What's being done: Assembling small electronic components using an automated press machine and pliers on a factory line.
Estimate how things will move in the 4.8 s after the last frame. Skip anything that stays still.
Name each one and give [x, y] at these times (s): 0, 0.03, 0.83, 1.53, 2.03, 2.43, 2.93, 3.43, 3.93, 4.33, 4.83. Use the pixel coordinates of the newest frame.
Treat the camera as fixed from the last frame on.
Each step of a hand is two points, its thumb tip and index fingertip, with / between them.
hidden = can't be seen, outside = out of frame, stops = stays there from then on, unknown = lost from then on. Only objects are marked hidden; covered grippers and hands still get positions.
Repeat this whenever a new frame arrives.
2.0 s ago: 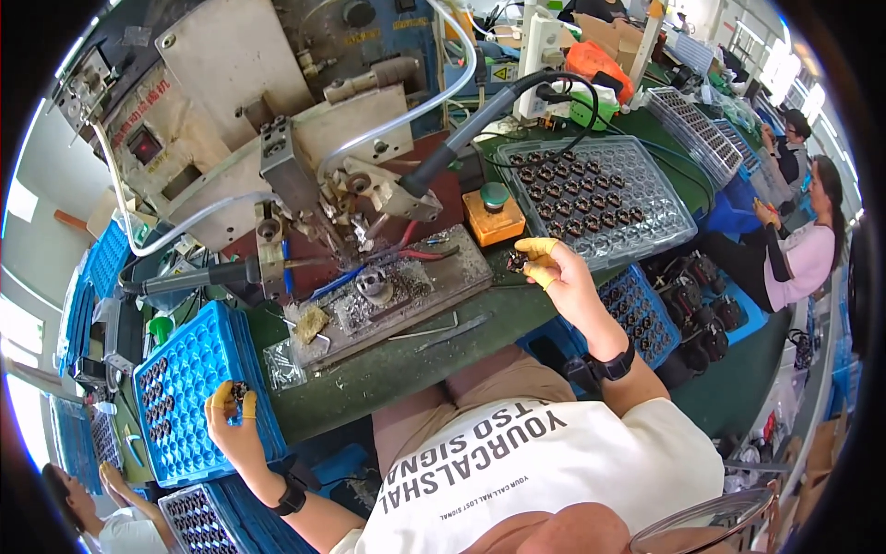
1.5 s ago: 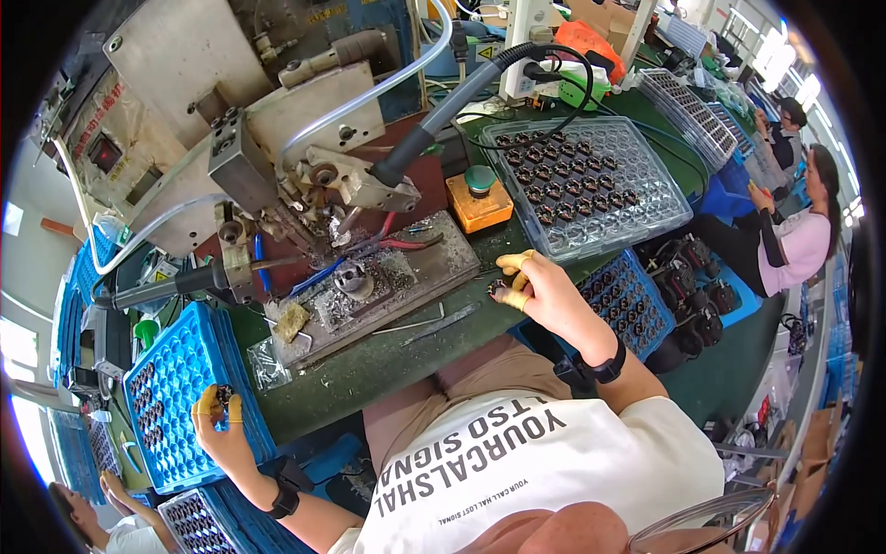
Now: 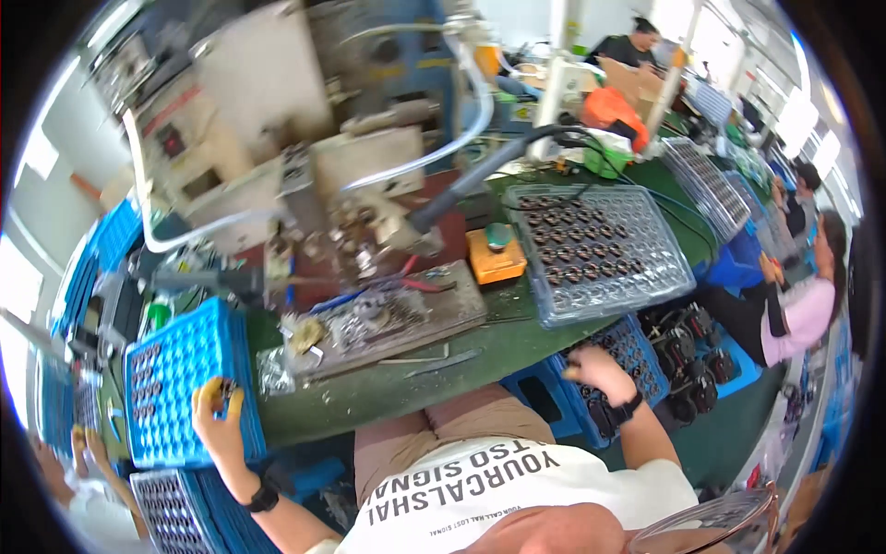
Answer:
dark metal tweezers: [443, 363] [443, 363] [443, 363] [443, 363] [437, 363] [432, 363] [424, 363] [417, 367] [357, 349] [345, 343] [348, 344]
small round black coil component: [227, 389] [228, 387] [236, 387] [338, 336] [289, 393] stops
left hand: [235, 397]/[218, 383] [237, 394]/[221, 379] [247, 394]/[226, 378] [357, 353]/[333, 326] [302, 397]/[275, 387] stops
right hand: [567, 371]/[573, 355] [559, 392]/[563, 377] [386, 326]/[386, 283] [454, 355]/[452, 342] [428, 373]/[425, 355] [427, 382]/[427, 370] [416, 349]/[414, 359] [403, 381]/[398, 368] [347, 365]/[350, 373] [333, 332]/[332, 350] [339, 322]/[333, 345]

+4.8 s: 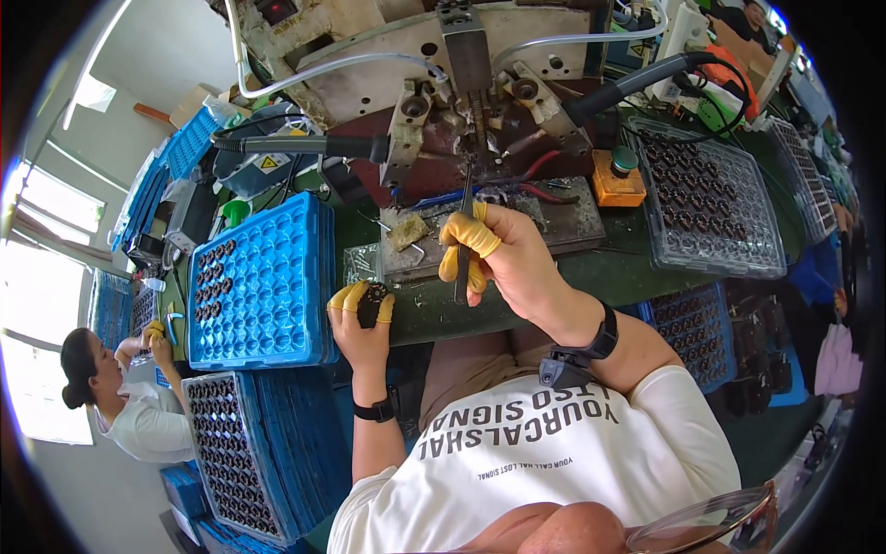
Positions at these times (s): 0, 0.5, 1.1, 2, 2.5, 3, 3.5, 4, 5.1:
red-handled pliers: [527, 186] [527, 186] [527, 186] [527, 186] [527, 186] [532, 179] [525, 179] [605, 162] [485, 238]
dark metal tweezers: [464, 240] [481, 254] [526, 192] [521, 171] [597, 220] hidden hidden hidden [579, 208]
right hand: [457, 214]/[443, 241] [482, 210]/[462, 249] [546, 200]/[544, 184] [553, 181]/[554, 167] [593, 230]/[591, 209] [546, 190]/[534, 170] [547, 181]/[529, 166] [609, 176]/[605, 138] [487, 264]/[469, 265]

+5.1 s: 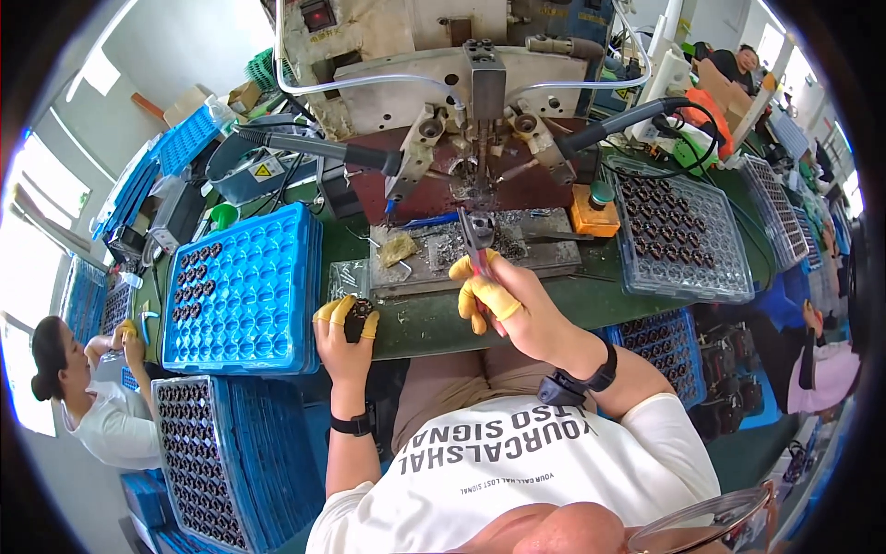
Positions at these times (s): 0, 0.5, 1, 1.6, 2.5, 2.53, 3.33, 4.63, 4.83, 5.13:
red-handled pliers: [476, 255] [470, 239] [466, 236] [494, 240] [510, 306] stops
small round black coil component: [361, 309] hidden hidden [362, 309] [469, 234] [473, 229] stops
small round black coil component: [195, 309] [195, 309] [195, 309] [195, 309] [195, 309] [195, 309] [195, 309] [187, 316] [180, 290] [268, 282]
right hand: [475, 280]/[457, 282] [467, 249]/[450, 261] [460, 248]/[441, 253] [502, 237]/[475, 256] [512, 324]/[523, 283] [513, 325]/[524, 283] [520, 317]/[525, 286] [584, 261]/[590, 232] [582, 262]/[588, 234] unknown

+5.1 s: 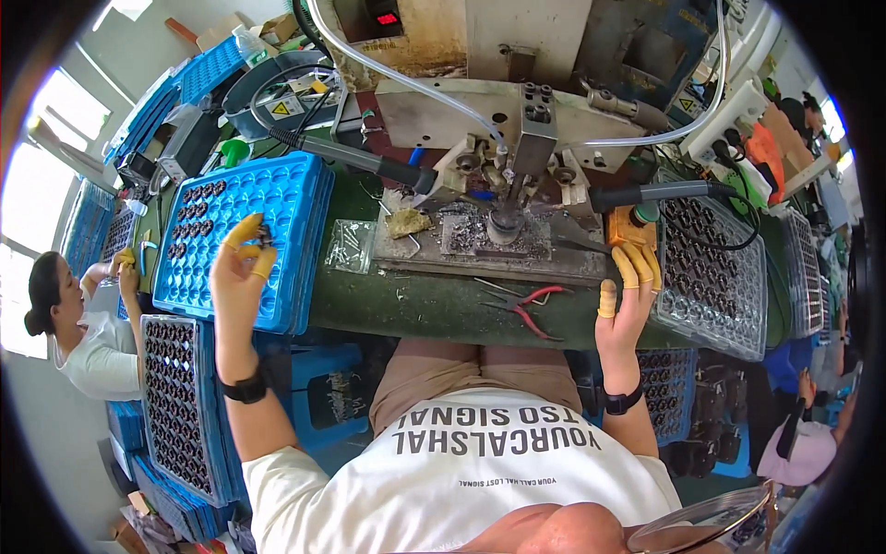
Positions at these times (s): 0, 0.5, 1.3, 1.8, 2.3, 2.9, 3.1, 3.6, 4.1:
small round black coil component: [505, 219] [505, 219] [505, 219] [505, 219] [520, 213] [614, 255] [615, 249] [647, 231] [694, 247]
small round black coil component: [263, 235] [292, 246] [301, 251] [307, 259] [309, 259] [501, 211] [507, 213] stops
left hand: [269, 252]/[251, 217] [303, 260]/[284, 233] [313, 266]/[298, 243] [319, 272]/[302, 250] [322, 270]/[305, 247] [515, 230]/[496, 190] [519, 234]/[500, 195] [422, 249]/[400, 190] [188, 247]/[181, 246]

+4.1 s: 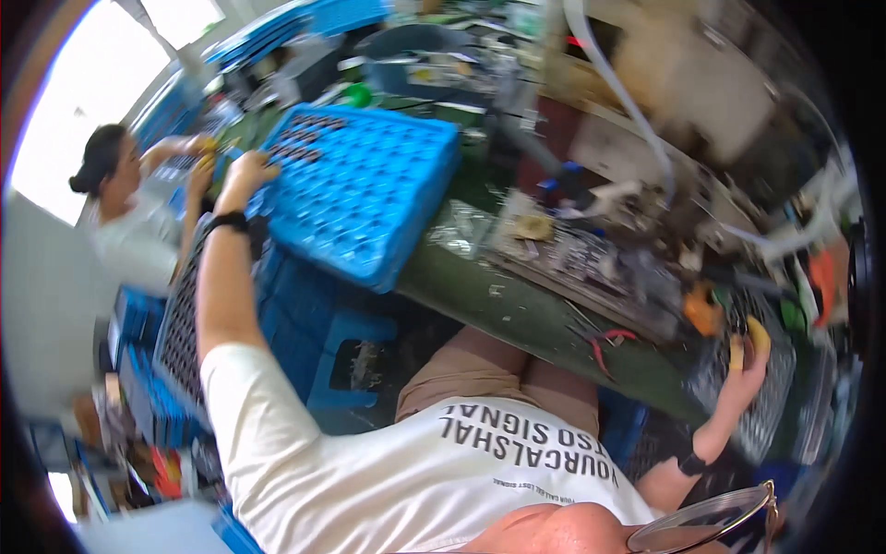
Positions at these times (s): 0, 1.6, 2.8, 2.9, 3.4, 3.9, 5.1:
small round black coil component: [743, 337] [711, 377] stops
small round black coil component: [641, 263] [641, 263] [641, 263] [641, 263] [637, 261] [666, 323] [703, 304]
small round black coil component: [273, 169] [401, 215] [413, 220] [417, 220] [413, 221] [615, 244] [622, 260]
left hand: [273, 172]/[264, 169] [395, 229]/[390, 206] [412, 233]/[403, 209] [416, 236]/[410, 212] [418, 237]/[408, 213] [613, 263]/[611, 222] [551, 242]/[549, 195]
right hand: [739, 337]/[751, 320] [621, 345]/[628, 333] [635, 344]/[642, 334] [638, 326]/[650, 312] [611, 268]/[638, 249] [642, 327]/[667, 311] [696, 305]/[714, 292]

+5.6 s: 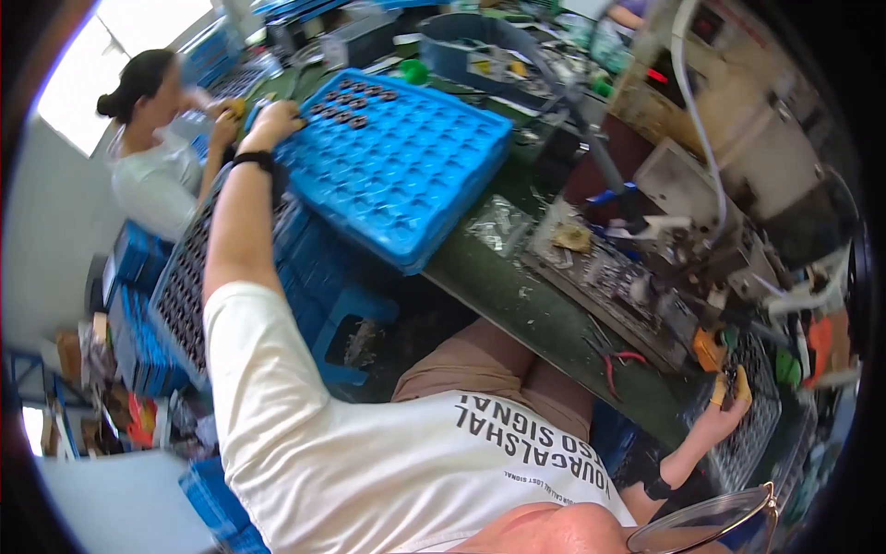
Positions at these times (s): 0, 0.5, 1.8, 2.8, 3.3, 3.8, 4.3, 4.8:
small round black coil component: [730, 377] [713, 433] [714, 418] [714, 418] [714, 418] [714, 418] [714, 418] hidden
small round black coil component: [651, 291] [651, 291] [651, 291] [650, 280] [689, 329] [691, 338] [692, 347] [716, 341]
small round black coil component: [299, 122] [294, 99] [468, 202] [483, 216] [659, 262] [673, 278] [667, 278] hidden
left hand: [300, 125]/[295, 116] [294, 91]/[295, 85] [448, 215]/[446, 191] [461, 232]/[462, 200] [624, 277]/[633, 238] [642, 296]/[647, 257] [636, 298]/[642, 259] [599, 288]/[611, 227]
right hand: [724, 372]/[738, 365] [706, 425]/[720, 421] [646, 361]/[659, 349] [627, 293]/[665, 274] [667, 335]/[694, 318] unknown

